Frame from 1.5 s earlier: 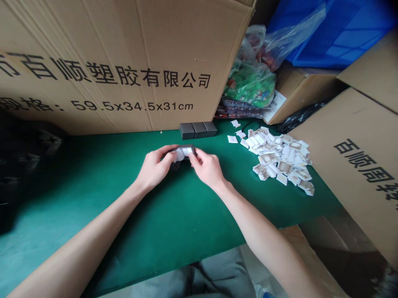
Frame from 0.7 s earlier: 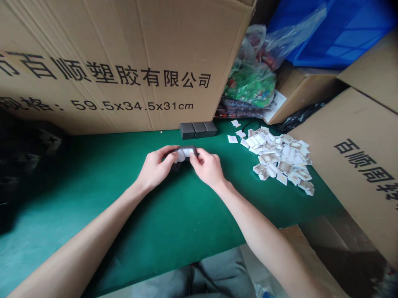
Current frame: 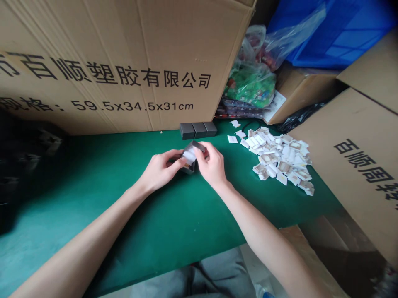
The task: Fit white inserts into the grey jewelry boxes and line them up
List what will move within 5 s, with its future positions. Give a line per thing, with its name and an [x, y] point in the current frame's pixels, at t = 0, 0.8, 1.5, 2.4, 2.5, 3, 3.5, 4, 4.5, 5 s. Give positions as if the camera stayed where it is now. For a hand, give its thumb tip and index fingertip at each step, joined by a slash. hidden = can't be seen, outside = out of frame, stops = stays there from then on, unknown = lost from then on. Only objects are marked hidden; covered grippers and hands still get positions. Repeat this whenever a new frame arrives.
left hand: [186, 158]/[187, 153] [193, 166]/[192, 160] [197, 175]/[194, 158] [197, 175]/[193, 159] [198, 175]/[194, 159] [197, 172]/[193, 159] [197, 173]/[194, 161] [197, 170]/[192, 159] [194, 165]/[188, 153] [194, 166]/[189, 155]
right hand: [196, 148]/[196, 147] [196, 149]/[196, 150] [196, 148]/[196, 146] [196, 149]/[197, 148] [197, 149]/[197, 148] [199, 148]/[196, 146] [199, 148]/[196, 148] [199, 150]/[197, 139] [246, 142]/[248, 131] [250, 146]/[247, 137]

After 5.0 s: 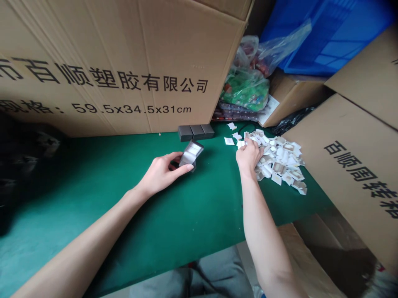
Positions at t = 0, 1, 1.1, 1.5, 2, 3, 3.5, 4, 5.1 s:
grey hinged jewelry box: [190, 156] [191, 156] [191, 156] [191, 157] [191, 157] [175, 146] [174, 146] [175, 147] [185, 149]
white ring cushion insert: hidden hidden hidden hidden [248, 145] [191, 156] [189, 160] [189, 160] [186, 157]
left hand: [193, 167]/[187, 156] [193, 167]/[187, 157] [193, 167]/[187, 157] [193, 167]/[187, 157] [193, 167]/[188, 157] [182, 156]/[172, 142] [180, 156]/[170, 140] [180, 156]/[171, 141] [187, 162]/[178, 144]
right hand: [246, 147]/[243, 139] [244, 143]/[244, 137] [244, 146]/[247, 136] [244, 149]/[246, 137] [247, 149]/[245, 141] [194, 156]/[195, 153] [195, 156]/[195, 153] [189, 167]/[187, 154] [190, 161]/[183, 154]

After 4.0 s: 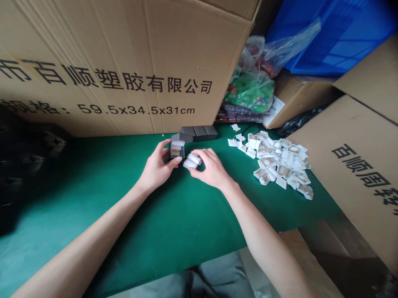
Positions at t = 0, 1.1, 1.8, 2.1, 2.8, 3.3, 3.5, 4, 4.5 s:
grey hinged jewelry box: [178, 148] [188, 151] [189, 151] [186, 148] [187, 150] [188, 151] [188, 151] [189, 153] [190, 154]
white ring cushion insert: [192, 161] [189, 158] [186, 156] [183, 154] [185, 157] stops
left hand: [183, 158]/[174, 142] [190, 163]/[181, 145] [182, 152]/[182, 144] [181, 151]/[179, 145] [184, 154]/[180, 147] [185, 155]/[180, 149] stops
right hand: [192, 168]/[190, 155] [193, 163]/[186, 156] [191, 163]/[181, 154] [190, 159]/[187, 157] [193, 154]/[191, 154] [190, 156]/[193, 156] stops

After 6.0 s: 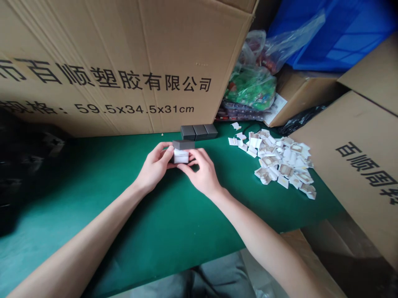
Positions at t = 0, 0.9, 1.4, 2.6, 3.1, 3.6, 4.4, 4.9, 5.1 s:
white ring cushion insert: [181, 156] [183, 157] [183, 158] [184, 158] [185, 158] [185, 158] [187, 155] stops
left hand: [177, 147]/[176, 147] [178, 148]/[176, 147] [178, 147]/[176, 146] [178, 153]/[180, 143] [181, 164]/[183, 145] [183, 163]/[183, 146] [187, 159]/[182, 146] [187, 163]/[183, 147] [187, 162]/[183, 146]
right hand: [180, 164]/[182, 154] [184, 164]/[185, 152] [181, 168]/[184, 156] [184, 165]/[184, 157] [183, 166]/[185, 159] [184, 167]/[185, 159] [187, 161]/[185, 157] stops

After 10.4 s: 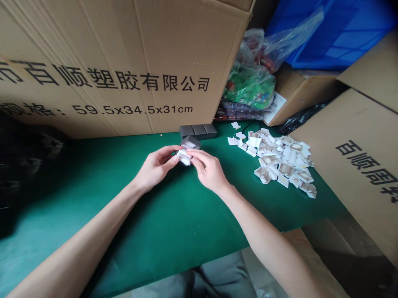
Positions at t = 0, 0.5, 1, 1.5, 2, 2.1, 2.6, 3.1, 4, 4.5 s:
grey hinged jewelry box: [188, 148] [187, 154] [187, 156] [185, 158] [184, 162] [184, 162] [183, 163] [184, 162] [184, 156] [186, 153]
left hand: [183, 157]/[184, 149] [186, 160]/[186, 152] [181, 161]/[187, 154] [177, 161]/[185, 157] [178, 163]/[187, 159] [178, 163]/[187, 158] [182, 163]/[188, 160] [180, 164]/[187, 160] [176, 161]/[184, 154] [177, 156]/[180, 153]
right hand: [194, 158]/[183, 154] [195, 159]/[183, 156] [190, 160]/[186, 159] [192, 162]/[185, 160] [190, 165]/[183, 164] [189, 166]/[182, 164] [184, 167]/[179, 164] [184, 168]/[179, 168] [196, 156]/[192, 144] [188, 158]/[191, 143]

